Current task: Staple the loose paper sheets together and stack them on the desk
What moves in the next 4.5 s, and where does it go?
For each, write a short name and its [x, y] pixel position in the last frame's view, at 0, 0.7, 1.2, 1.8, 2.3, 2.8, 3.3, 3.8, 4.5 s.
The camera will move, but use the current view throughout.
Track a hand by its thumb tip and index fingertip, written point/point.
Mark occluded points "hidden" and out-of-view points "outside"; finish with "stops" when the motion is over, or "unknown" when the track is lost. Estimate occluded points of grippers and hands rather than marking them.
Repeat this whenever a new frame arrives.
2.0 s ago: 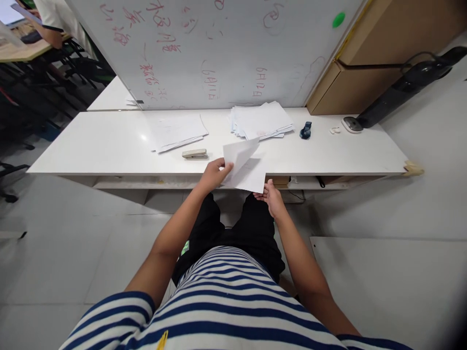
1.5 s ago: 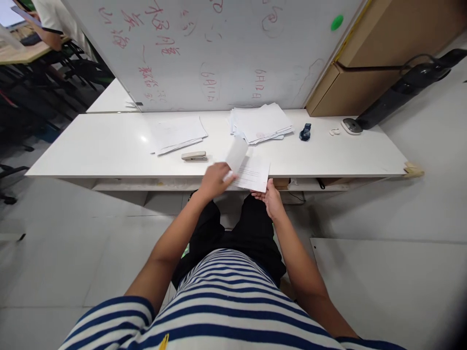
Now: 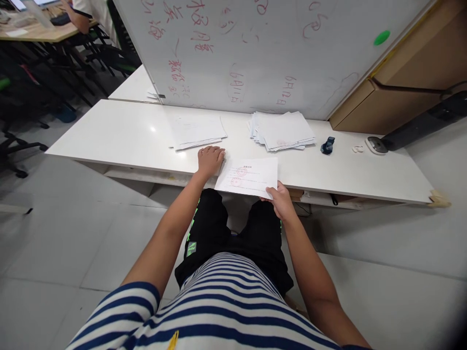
white paper sheets with red stamps and printed text: [248, 177] [248, 177] [247, 175] [267, 180] [275, 183] [274, 183] [269, 176] [244, 131] [192, 131]
left hand: [222, 153]/[225, 151] [222, 153]/[226, 154] [222, 154]/[223, 152] [221, 152]/[222, 156] [221, 152]/[221, 156] [221, 152]/[221, 157] [222, 152]/[223, 153] [194, 145]/[197, 142] [197, 146]/[205, 145]
right hand: [266, 188]/[266, 182] [265, 188]/[266, 183] [265, 189]/[266, 181] [288, 193]/[290, 183] [296, 197]/[299, 183] [296, 197]/[299, 184] [293, 192]/[297, 183] [273, 148]/[278, 146] [220, 136]/[222, 133]

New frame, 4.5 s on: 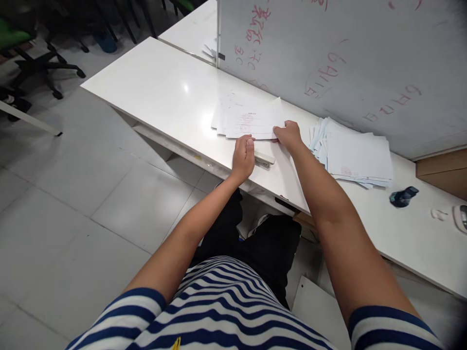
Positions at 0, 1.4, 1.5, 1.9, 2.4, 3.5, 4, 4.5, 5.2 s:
white paper sheets with red stamps and printed text: [254, 120] [268, 127] stops
white paper sheets with a red corner stamp: [356, 156] [356, 152] [337, 164] [304, 191] [312, 205] [301, 194] [299, 201] [292, 193] [291, 211]
left hand: [250, 140]/[256, 139] [253, 139]/[255, 139] [255, 139]/[255, 137] [291, 201]/[295, 190] [282, 207]/[284, 208] [274, 172]/[271, 177] [289, 190]/[273, 190] [273, 164]/[257, 177] [288, 230]/[283, 223]
right hand: [272, 131]/[275, 128] [340, 173]/[333, 172] [323, 184]/[317, 184] [299, 212]/[299, 200] [340, 244]/[315, 230] [321, 235]/[311, 243] [313, 236]/[304, 245] [332, 238]/[304, 225] [330, 237]/[306, 222]

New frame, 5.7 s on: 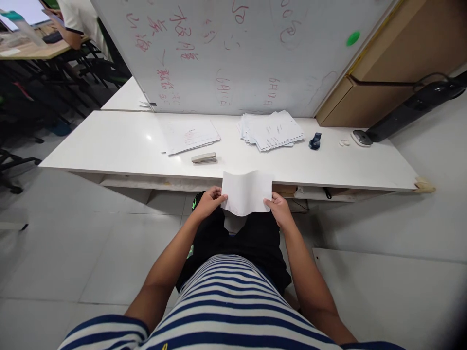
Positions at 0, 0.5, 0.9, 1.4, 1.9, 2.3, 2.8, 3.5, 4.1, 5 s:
white paper sheets with a red corner stamp: [247, 192] [256, 148] [250, 154] [247, 156] [245, 161] [243, 171] [245, 173] [240, 174] stops
left hand: [227, 195]/[224, 194] [222, 161]/[218, 158] [232, 162]/[226, 154] [228, 159]/[230, 156] [223, 158]/[226, 158] [223, 163]/[224, 165] [214, 143]/[216, 145] [216, 148]/[218, 148] stops
right hand: [263, 198]/[262, 193] [273, 161]/[275, 155] [262, 163]/[261, 161] [263, 164]/[265, 161] [262, 165]/[263, 161] [258, 179]/[259, 176] [261, 184]/[261, 188] [255, 182]/[255, 184] stops

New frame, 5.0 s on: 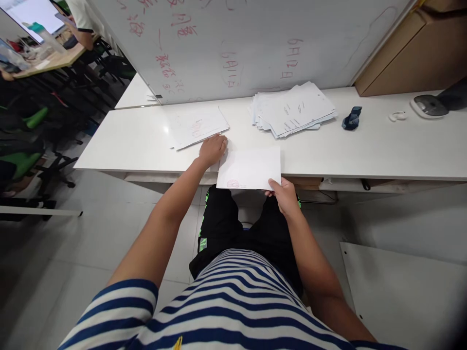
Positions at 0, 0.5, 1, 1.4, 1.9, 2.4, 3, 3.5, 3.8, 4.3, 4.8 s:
white paper sheets with a red corner stamp: [250, 168] [251, 162] [247, 165] [248, 169] [247, 172] [248, 171] [252, 173] [231, 104] [193, 128] stops
left hand: [224, 141]/[228, 141] [224, 143]/[228, 138] [225, 143]/[229, 139] [225, 143]/[230, 139] [225, 143]/[229, 140] [224, 143]/[229, 140] [225, 143]/[229, 140] [226, 145]/[229, 141] [228, 145]/[229, 144] [226, 145]/[229, 143] [218, 133]/[219, 138]
right hand: [269, 178]/[268, 181] [269, 174]/[270, 178] [267, 179]/[268, 186] [266, 181]/[268, 188] [265, 183]/[266, 190] [268, 182]/[268, 188] [271, 185]/[273, 191] [255, 115]/[258, 120] [215, 123]/[215, 126] [231, 116]/[238, 108] [274, 131]/[276, 129]

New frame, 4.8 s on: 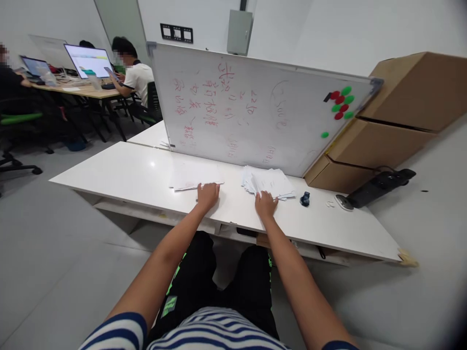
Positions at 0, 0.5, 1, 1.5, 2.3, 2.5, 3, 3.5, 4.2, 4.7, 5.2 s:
white paper sheets with short black text lines: [271, 183] [243, 212] [238, 235] [246, 233] [248, 227] [249, 229] [248, 232] [246, 224] [242, 223] [247, 235] [244, 234]
left hand: [219, 185]/[217, 188] [235, 214]/[236, 217] [225, 225]/[223, 227] [236, 230]/[230, 211] [242, 222]/[242, 212] [243, 224]/[246, 218] [246, 231]/[251, 227] [226, 210]/[228, 205] [210, 198]/[212, 194] [245, 245]/[247, 235] [216, 225]/[214, 222]
right hand: [259, 193]/[260, 192] [233, 236]/[227, 231] [256, 244]/[256, 241] [257, 243]/[252, 240] [260, 240]/[254, 237] unknown

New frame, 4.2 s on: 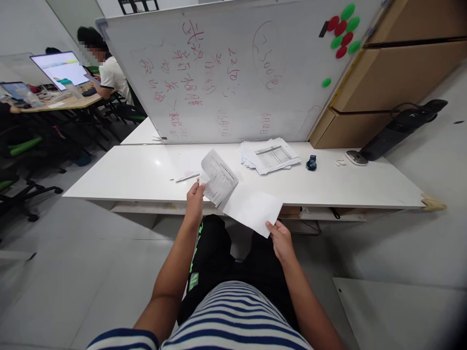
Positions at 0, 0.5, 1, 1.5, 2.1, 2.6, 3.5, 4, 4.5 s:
white paper sheets with short black text lines: [242, 201] [251, 211] [248, 211] [253, 215] [266, 217] [268, 216] [261, 179] [256, 186] [254, 212]
left hand: [205, 183]/[208, 179] [250, 221]/[251, 212] [219, 208]/[218, 206] [224, 215]/[224, 216] [214, 173]/[212, 170] [214, 182]/[212, 177] [237, 184]/[238, 181] [235, 190]/[236, 194] [215, 175]/[214, 181]
right hand: [266, 221]/[265, 217] [276, 214]/[262, 215] [266, 220]/[265, 218] [272, 225]/[269, 220] [275, 230]/[276, 228] [278, 228]/[278, 224] [270, 190]/[270, 188] [266, 193]/[266, 192] [262, 223]/[262, 221]

